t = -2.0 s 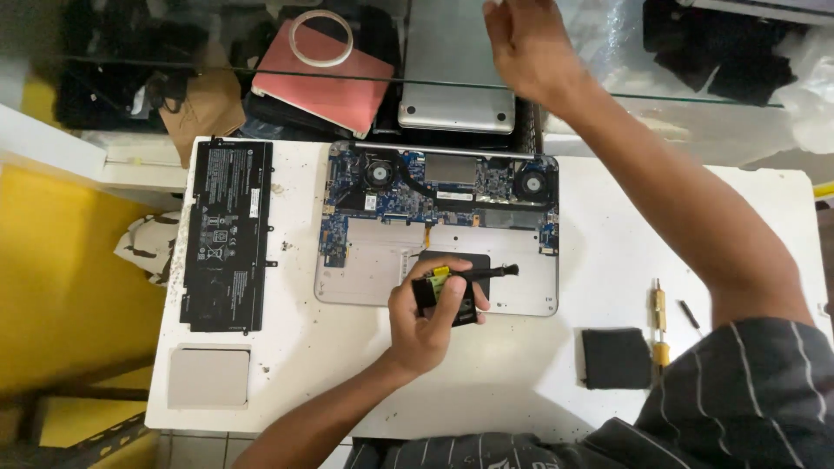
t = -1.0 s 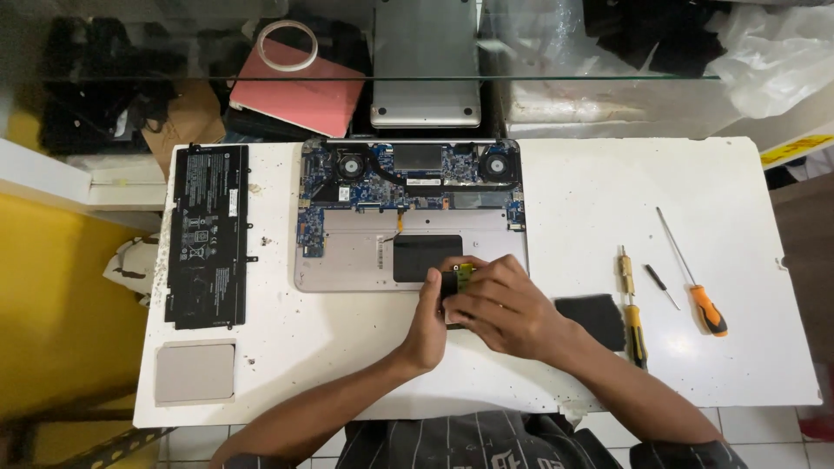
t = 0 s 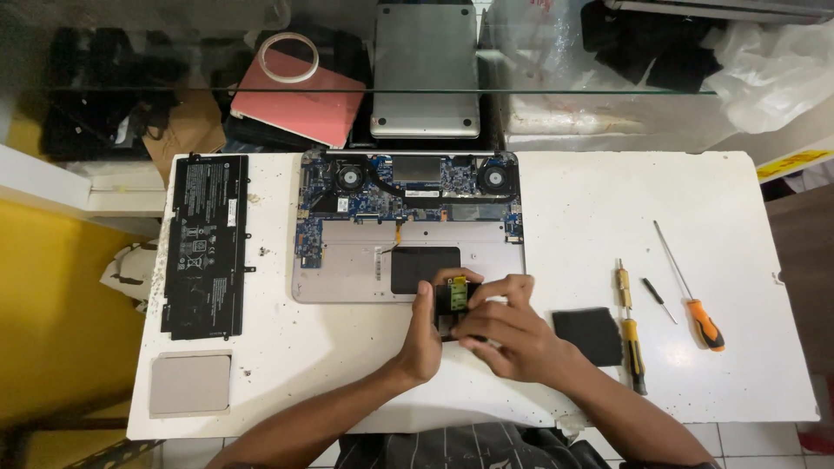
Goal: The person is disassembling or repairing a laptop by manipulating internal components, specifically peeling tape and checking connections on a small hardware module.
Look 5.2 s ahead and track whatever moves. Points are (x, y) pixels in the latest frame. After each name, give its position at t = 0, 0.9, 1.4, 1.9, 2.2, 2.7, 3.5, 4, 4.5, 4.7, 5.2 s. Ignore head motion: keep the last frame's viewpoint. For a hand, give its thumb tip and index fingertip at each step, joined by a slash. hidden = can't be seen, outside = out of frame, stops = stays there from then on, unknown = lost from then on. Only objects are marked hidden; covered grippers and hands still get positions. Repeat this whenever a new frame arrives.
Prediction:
small black module with green label: (455, 307) (453, 311) (455, 311) (456, 313) (456, 312) (458, 316) (453, 313) (460, 320) (455, 315) (459, 319) (462, 326)
right hand: (460, 344)/(458, 333) (450, 358)/(457, 347) (446, 353)/(453, 343) (450, 352)/(456, 347) (457, 356)/(461, 351) (451, 352)/(451, 345) (446, 359)/(455, 351) (447, 358)/(462, 348) (453, 352)/(458, 346) (457, 345)/(458, 339) (457, 344)/(455, 331)

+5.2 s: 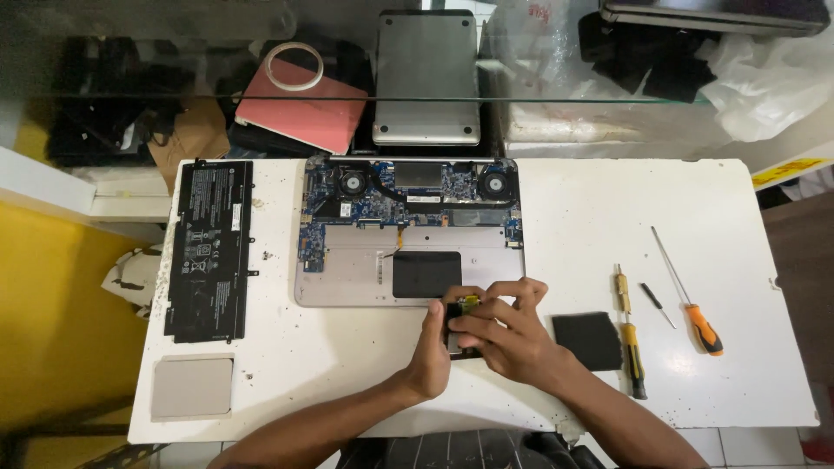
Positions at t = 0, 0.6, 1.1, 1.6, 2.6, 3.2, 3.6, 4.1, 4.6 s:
small black module with green label: (463, 327) (456, 312) (464, 298) (467, 311) (446, 349) (454, 345) (461, 336) (458, 346) (458, 349)
thin black stick tool: hidden hidden hidden hidden (463, 336) (517, 317) (515, 333) (499, 319) (473, 339)
left hand: (432, 300)/(486, 298) (426, 284)/(478, 281) (442, 274)/(451, 269) (469, 292)/(458, 272) (430, 374)/(448, 313) (425, 358)/(454, 308) (448, 362)/(466, 309) (446, 371)/(458, 322) (450, 380)/(450, 325)
right hand: (457, 345)/(455, 332) (462, 347)/(462, 339) (495, 284)/(499, 316) (481, 285)/(502, 322) (458, 345)/(456, 340) (502, 317)/(499, 321) (508, 320)/(502, 346) (486, 323)/(487, 325) (467, 346)/(462, 338)

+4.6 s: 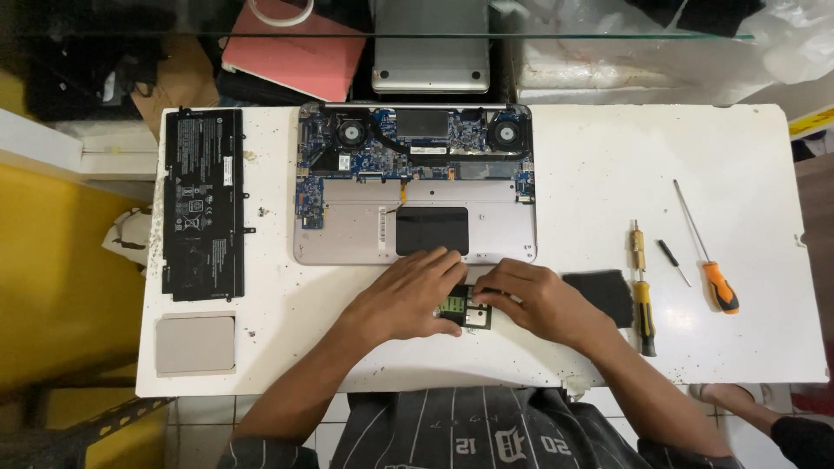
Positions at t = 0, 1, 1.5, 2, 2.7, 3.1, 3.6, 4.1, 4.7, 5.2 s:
thin black stick tool: (480, 297) (497, 303) (491, 319) hidden hidden hidden hidden hidden hidden hidden
left hand: (455, 338)/(455, 283) (474, 365)/(477, 284) (451, 345)/(477, 290) (456, 340)/(476, 300) (454, 346)/(478, 295) (456, 346)/(479, 296) (456, 349)/(478, 302) (457, 349)/(482, 300) (453, 348)/(481, 300) (458, 353)/(479, 303)
right hand: (474, 304)/(469, 296) (491, 309)/(486, 299) (485, 329)/(481, 323) (466, 341)/(458, 333) (469, 338)/(465, 336) (474, 339)/(464, 332) (464, 346)/(458, 346) (461, 358)/(462, 358) (470, 353)/(472, 361) (468, 347)/(472, 356)

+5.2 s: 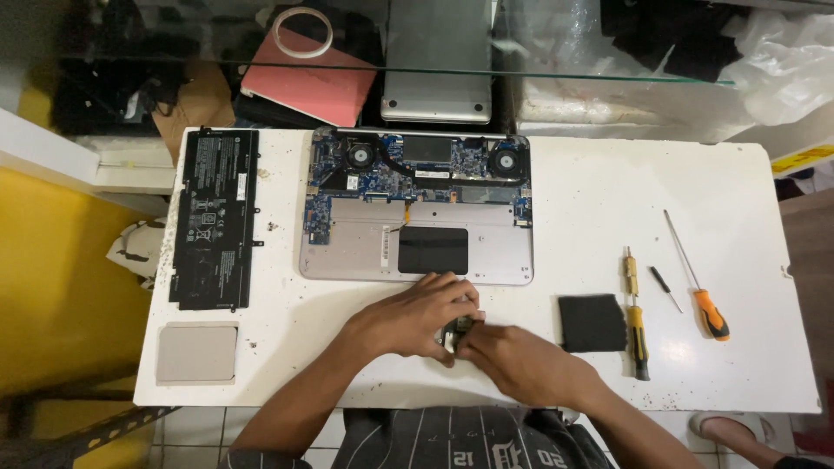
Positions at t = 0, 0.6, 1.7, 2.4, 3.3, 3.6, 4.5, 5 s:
small black module with green label: (457, 332) (457, 333) (448, 333) (463, 322) (473, 281) (473, 288) (469, 328) (470, 328)
thin black stick tool: hidden hidden hidden (506, 346) (510, 291) (511, 289) (525, 349) (490, 349)
left hand: (453, 368)/(475, 320) (452, 370)/(475, 323) (455, 365)/(466, 324) (452, 355)/(478, 304) (462, 293)/(487, 253) (470, 313)/(491, 267) (455, 358)/(483, 325) (461, 358)/(469, 324)
right hand: (464, 361)/(467, 371) (463, 367)/(458, 372) (457, 364)/(454, 356) (503, 325)/(486, 352) (539, 282)/(497, 257) (540, 272)/(502, 270) (523, 336)/(504, 341) (483, 354)/(478, 344)

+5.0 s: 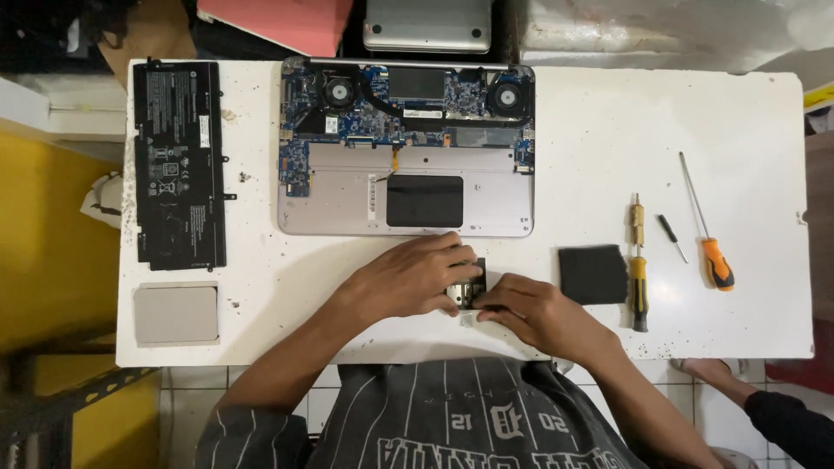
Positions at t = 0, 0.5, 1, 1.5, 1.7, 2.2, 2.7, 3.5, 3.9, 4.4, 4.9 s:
small black module with green label: (467, 285) (467, 285) (466, 289) (465, 291) (462, 288) (459, 289) (453, 291) (455, 285) (450, 289) (445, 294) (445, 293)
left hand: (456, 316)/(465, 281) (455, 315)/(473, 273) (452, 316)/(475, 274) (450, 315)/(473, 276) (450, 315)/(473, 276) (446, 321)/(472, 276) (434, 320)/(469, 280) (431, 317)/(474, 267) (427, 317)/(473, 270) stops
right hand: (480, 314)/(474, 304) (490, 298)/(485, 292) (488, 296)/(482, 295) (476, 310)/(471, 306) (474, 311)/(467, 307) (452, 316)/(446, 306) (441, 317)/(446, 312) (450, 320)/(444, 308) (452, 313)/(441, 305) (444, 315)/(444, 309) (443, 309)/(439, 301)

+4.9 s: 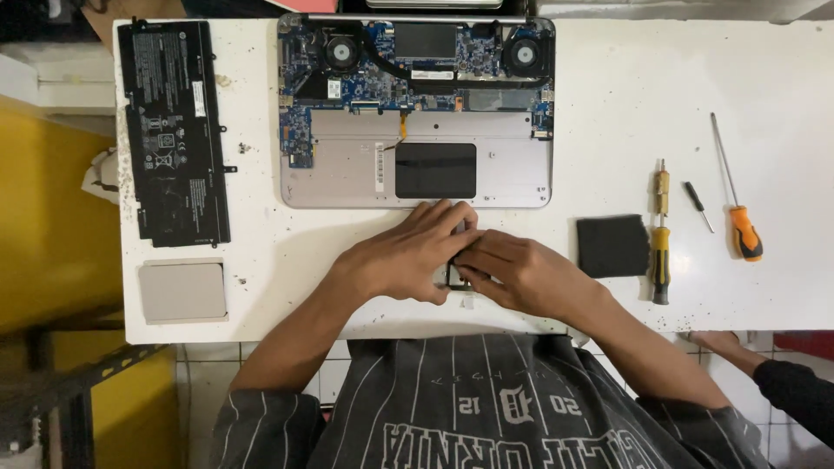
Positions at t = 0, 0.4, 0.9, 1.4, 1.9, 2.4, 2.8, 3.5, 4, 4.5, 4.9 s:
left hand: (438, 293)/(479, 246) (437, 292)/(478, 244) (441, 292)/(472, 241) (439, 293)/(472, 241) (440, 290)/(475, 239) (440, 290)/(474, 234) (441, 290)/(469, 235) (438, 292)/(463, 241) stops
right hand: (459, 282)/(453, 274) (461, 289)/(454, 281) (478, 255)/(475, 245) (460, 267)/(454, 260) (485, 262)/(483, 256) (494, 247)/(491, 240) (495, 241)/(494, 237) (455, 275)/(454, 268) (460, 289)/(457, 286) (460, 290)/(455, 289) (475, 283)/(470, 283)

